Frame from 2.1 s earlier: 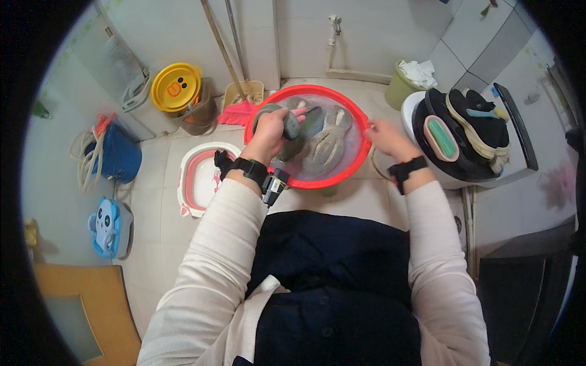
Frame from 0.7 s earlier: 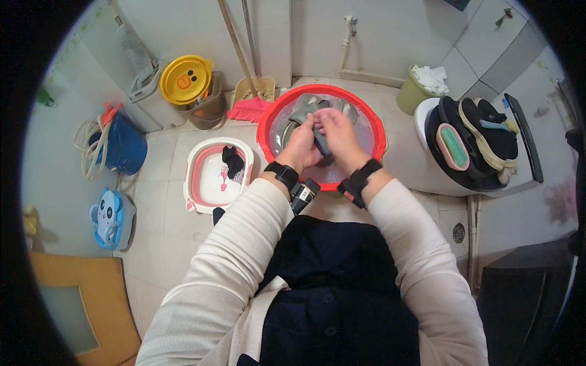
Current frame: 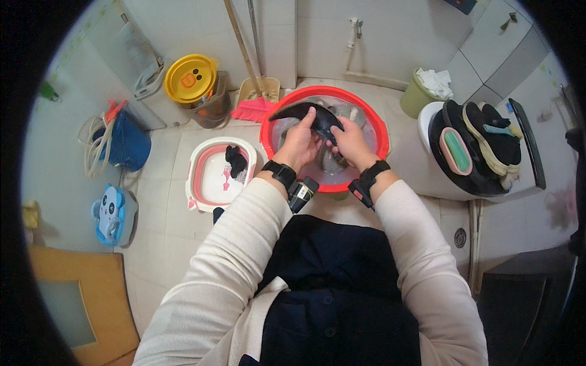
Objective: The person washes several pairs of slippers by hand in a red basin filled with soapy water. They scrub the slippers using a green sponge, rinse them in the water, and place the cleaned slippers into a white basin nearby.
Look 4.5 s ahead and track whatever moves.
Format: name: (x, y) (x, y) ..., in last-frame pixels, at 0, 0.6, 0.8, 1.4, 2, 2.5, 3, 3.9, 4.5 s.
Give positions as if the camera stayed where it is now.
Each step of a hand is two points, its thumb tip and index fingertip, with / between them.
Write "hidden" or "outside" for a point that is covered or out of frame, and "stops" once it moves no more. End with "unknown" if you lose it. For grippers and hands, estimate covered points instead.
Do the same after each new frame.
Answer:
black insole with gray-green underside: (317, 117) (308, 125) (308, 121) (328, 122) (314, 117) (324, 118) (324, 113) (285, 122) (320, 123)
left hand: (312, 109)/(324, 116) (297, 114)/(298, 111) (306, 113)/(305, 111) (329, 121)/(348, 121) (320, 115)/(345, 116) (322, 117)/(350, 120) (321, 112)/(338, 116) (290, 109)/(309, 122) (289, 101)/(303, 103)
right hand: (331, 127)/(326, 122) (346, 125)/(344, 124) (336, 121)/(339, 120) (341, 117)/(352, 102) (329, 123)/(335, 102) (344, 113)/(352, 99) (353, 114)/(347, 121) (323, 122)/(324, 133) (343, 112)/(352, 118)

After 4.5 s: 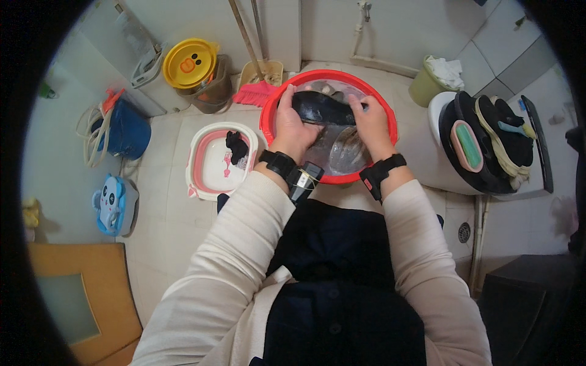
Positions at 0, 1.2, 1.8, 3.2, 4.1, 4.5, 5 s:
black insole with gray-green underside: (324, 109) (338, 117) (325, 106) (348, 113) (343, 121) (329, 107) (330, 98)
left hand: (291, 85)/(306, 87) (331, 104)/(356, 107) (316, 95)/(343, 98) (343, 100)/(362, 104) (342, 106)/(345, 113) (307, 93)/(321, 100) (321, 93)/(337, 105)
right hand: (349, 98)/(359, 104) (335, 99)/(345, 79) (318, 113)/(334, 87) (340, 95)/(361, 85) (353, 90)/(348, 101) (322, 105)/(332, 93) (326, 104)/(328, 108)

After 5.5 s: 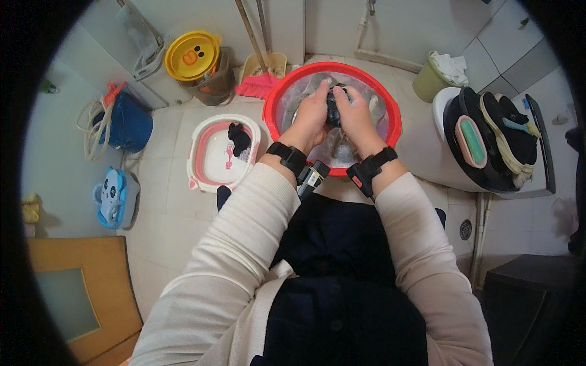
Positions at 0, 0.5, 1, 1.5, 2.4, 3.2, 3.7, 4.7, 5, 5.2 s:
black insole with gray-green underside: (333, 108) (330, 102) hidden hidden hidden (342, 100) (340, 101) (336, 104) (326, 112) hidden
left hand: (321, 83)/(337, 95) (323, 85)/(348, 88) (329, 92)/(351, 93) (327, 91)/(349, 92) (321, 88)/(342, 86) (323, 80)/(342, 90) (325, 88)/(345, 95) (311, 78)/(339, 88) (297, 84)/(326, 89) (312, 92)/(338, 98)
right hand: (337, 87)/(335, 96) (329, 99)/(333, 97) (336, 98)/(339, 100) (332, 100)/(333, 98) (330, 98)/(332, 98) (353, 79)/(356, 79) (325, 100)/(328, 95) (348, 79)/(348, 89) (315, 104)/(324, 96) (320, 106)/(325, 104)

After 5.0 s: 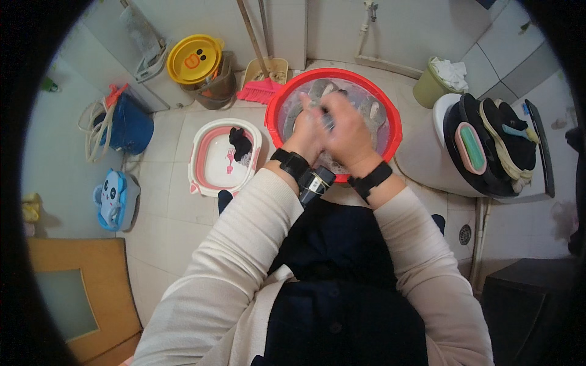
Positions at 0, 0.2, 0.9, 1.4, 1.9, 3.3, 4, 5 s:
black insole with gray-green underside: (328, 119) hidden hidden hidden (350, 109) hidden (340, 105) hidden
left hand: (300, 91)/(328, 96) (314, 98)/(340, 105) (317, 95)/(339, 104) (322, 88)/(346, 99) (334, 85)/(348, 90) (336, 92)/(351, 98) (320, 80)/(338, 96) (326, 90)/(347, 98)
right hand: (318, 111)/(326, 103) (322, 113)/(328, 111) (321, 122)/(322, 116) (323, 114)/(325, 106) (345, 92)/(349, 90) (342, 100)/(344, 100) (351, 87)/(364, 86) (336, 108)/(342, 104)

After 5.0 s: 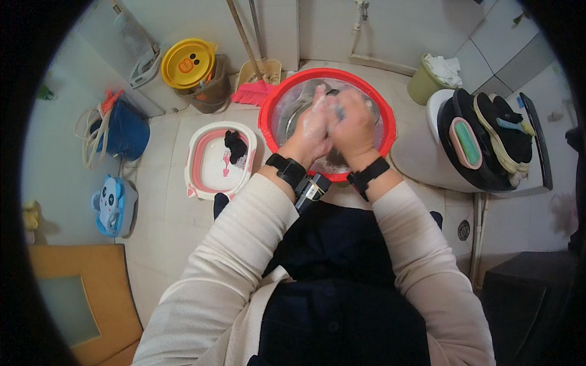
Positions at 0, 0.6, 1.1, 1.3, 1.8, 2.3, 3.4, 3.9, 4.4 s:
black insole with gray-green underside: hidden hidden (341, 101) (324, 109) (331, 109) (336, 110) hidden (335, 107) hidden
left hand: (318, 90)/(339, 98) (315, 88)/(337, 96) (318, 85)/(327, 89) (311, 91)/(329, 97) (320, 92)/(340, 98) (328, 89)/(346, 100) (308, 82)/(332, 98) (323, 92)/(334, 98) (310, 86)/(335, 101)
right hand: (328, 108)/(334, 103) (319, 111)/(325, 105) (362, 82)/(364, 89) (331, 98)/(336, 98) (334, 97)/(337, 103) (339, 94)/(340, 99) (320, 108)/(324, 111) (347, 87)/(350, 94) (321, 114)/(322, 113)

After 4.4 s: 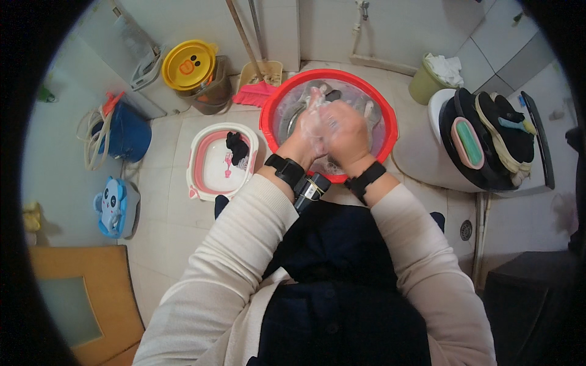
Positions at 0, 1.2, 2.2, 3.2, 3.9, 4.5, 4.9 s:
black insole with gray-green underside: hidden (335, 106) (348, 118) (381, 120) (365, 145) (358, 139) hidden
gray bunny slipper: (339, 150) (339, 150) (339, 150) (352, 141) (332, 122) (339, 124) (340, 124)
left hand: (311, 87)/(336, 102) (286, 87)/(340, 90) (324, 99)/(329, 102) (354, 154)/(345, 158) (320, 123)/(304, 116) (322, 129)/(313, 113) (337, 167)/(339, 155)
right hand: (322, 115)/(323, 114) (318, 104)/(323, 96) (350, 91)/(345, 98) (387, 107)/(398, 109) (372, 137)/(374, 122) (365, 155)/(364, 146) (366, 145)/(362, 138)

